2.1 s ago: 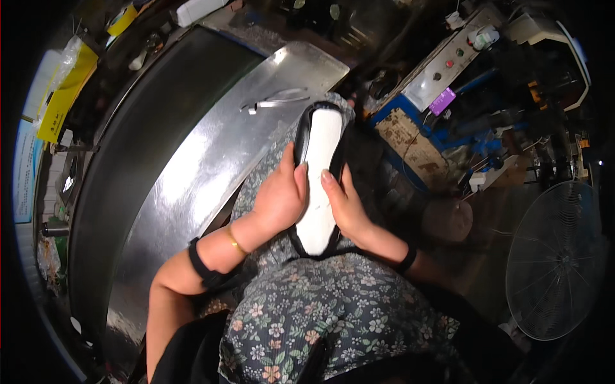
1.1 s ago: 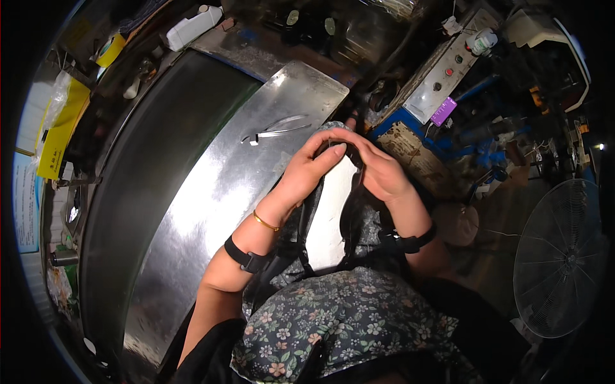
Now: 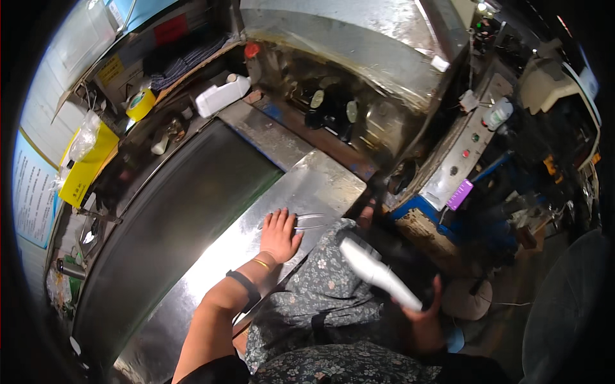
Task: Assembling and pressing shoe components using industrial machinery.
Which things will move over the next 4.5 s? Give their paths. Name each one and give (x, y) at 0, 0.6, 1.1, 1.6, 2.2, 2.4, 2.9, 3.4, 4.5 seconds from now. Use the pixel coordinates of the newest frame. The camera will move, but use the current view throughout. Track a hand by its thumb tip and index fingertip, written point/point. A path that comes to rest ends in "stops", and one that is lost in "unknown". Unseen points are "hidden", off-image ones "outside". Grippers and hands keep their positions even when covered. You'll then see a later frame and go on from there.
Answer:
black ankle boot on a last with white insole: (389, 269) (349, 131) (357, 137) stops
metal lasting pliers: (302, 222) (302, 222) (302, 222) (302, 222) (302, 222) (302, 222) (302, 222) (302, 222) (297, 201)
left hand: (300, 234)/(292, 215) (305, 238)/(298, 219) (288, 246)/(272, 224) (152, 337)/(137, 345) (174, 317)/(161, 325) (187, 311)/(171, 315) (203, 303)/(185, 303) stops
right hand: (430, 279)/(417, 270) (352, 147)/(366, 141) (315, 207)/(309, 191) (317, 199)/(312, 186) (322, 199)/(312, 187) (321, 200)/(311, 188) (317, 201)/(310, 188) (318, 197)/(314, 183) (312, 193)/(317, 192)

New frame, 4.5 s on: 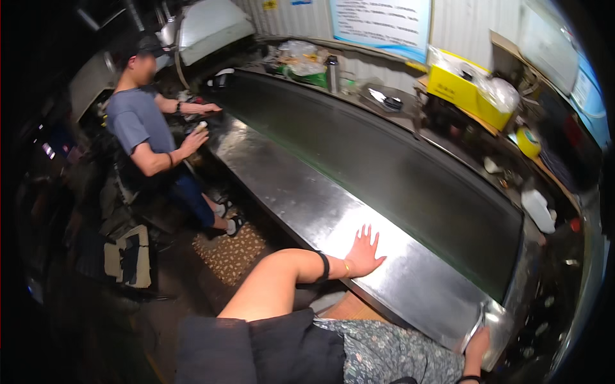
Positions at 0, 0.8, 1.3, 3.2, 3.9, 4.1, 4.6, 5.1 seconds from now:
metal lasting pliers: (480, 322) (484, 319) (478, 319) (474, 312) (477, 314) (489, 318) stops
right hand: (482, 329)/(481, 332) (479, 331)/(480, 330) (472, 331)/(480, 329) (471, 321)/(475, 321) (474, 322)/(477, 322) (482, 326)/(482, 330) stops

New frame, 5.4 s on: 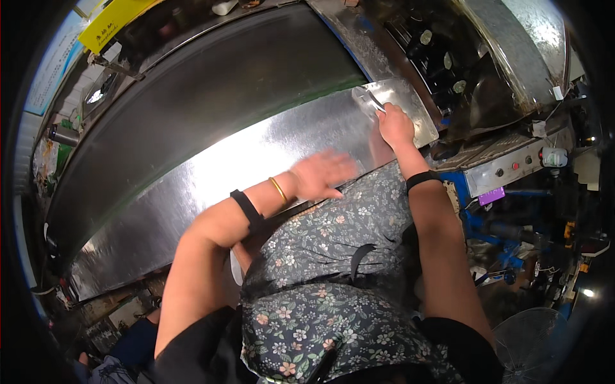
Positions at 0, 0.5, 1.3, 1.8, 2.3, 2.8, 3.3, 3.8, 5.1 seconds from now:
metal lasting pliers: (376, 102) (376, 103) (378, 104) (382, 106) (374, 112) (344, 132) (340, 130) (337, 134) (335, 123)
left hand: (338, 189)/(353, 166) (302, 201)/(319, 173) (250, 173)/(250, 149) (192, 205)/(180, 183) (213, 205)/(196, 182) (213, 201)/(194, 179) (212, 200)/(195, 178) unknown
right hand: (379, 113)/(386, 113) (379, 113)/(386, 112) (382, 113)/(389, 112) (384, 113)/(391, 111) (382, 119)/(385, 111) (357, 140)/(359, 121) (359, 133)/(357, 121) (352, 143)/(346, 131) (353, 130)/(347, 111)

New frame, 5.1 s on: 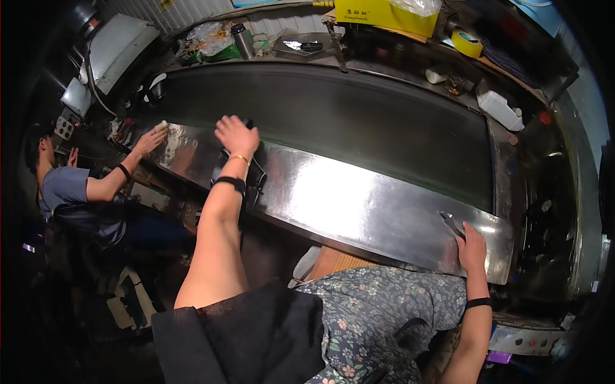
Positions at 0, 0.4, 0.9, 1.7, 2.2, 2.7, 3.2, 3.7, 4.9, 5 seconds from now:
black ankle boot on a last with white insole: (245, 168) (284, 180) (324, 181) (326, 177) stops
left hand: (259, 131)/(239, 123) (333, 222)/(324, 214) (320, 228)/(300, 189) (328, 219)/(300, 189) stops

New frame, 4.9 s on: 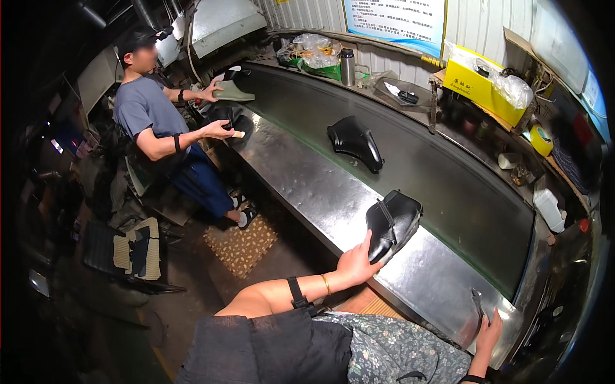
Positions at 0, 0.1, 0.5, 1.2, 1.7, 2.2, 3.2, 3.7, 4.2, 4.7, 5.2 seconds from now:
black ankle boot on a last with white insole: (393, 225) (393, 224) (394, 224) (404, 238) (467, 368) outside outside outside outside (428, 375) (428, 371)
left hand: (381, 264)/(366, 230) (381, 264)/(367, 230) (382, 264)/(368, 231) (392, 268)/(382, 234) (450, 358)/(457, 345) (490, 376)/(485, 376) outside/(487, 370) (461, 383)/(480, 364) (459, 382)/(478, 363) (463, 365)/(455, 358) (460, 353)/(466, 351)
right hand: (485, 320)/(497, 310) (485, 321)/(496, 310) (488, 319)/(497, 311) (475, 314)/(476, 309) (484, 379)/(502, 361) outside outside outside outside (430, 381)/outside (428, 383)/outside

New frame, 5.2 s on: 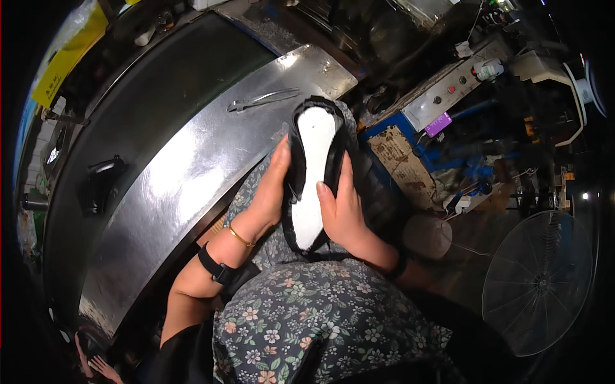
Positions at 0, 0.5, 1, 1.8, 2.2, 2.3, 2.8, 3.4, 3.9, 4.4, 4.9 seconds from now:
black ankle boot on a last with white insole: (314, 175) (328, 179) (321, 177) (383, 203) (331, 179) (334, 140) (357, 49) stops
black ankle boot on a last with white insole: (100, 184) (100, 184) (100, 184) (100, 184) (100, 184) (100, 184) (100, 184) (100, 184) (100, 184) (119, 154) (242, 128)
left hand: (283, 145)/(293, 131) (336, 111)/(335, 107) (329, 133)/(327, 101) (362, 196)/(382, 154) (282, 120)/(282, 105) (282, 119)/(282, 105) (285, 118)/(283, 103) (319, 191)/(313, 162) (174, 139)/(170, 109) (137, 148)/(138, 134) (205, 206)/(212, 172)
right hand: (320, 188)/(346, 155) (377, 107)/(341, 95) (349, 113)/(333, 98) (438, 200)/(407, 182) (398, 172)/(382, 164) (400, 145)/(384, 135) (338, 99)/(336, 94) (285, 205)/(280, 203) (274, 189)/(269, 182) (268, 182)/(264, 177) (296, 68)/(280, 79)

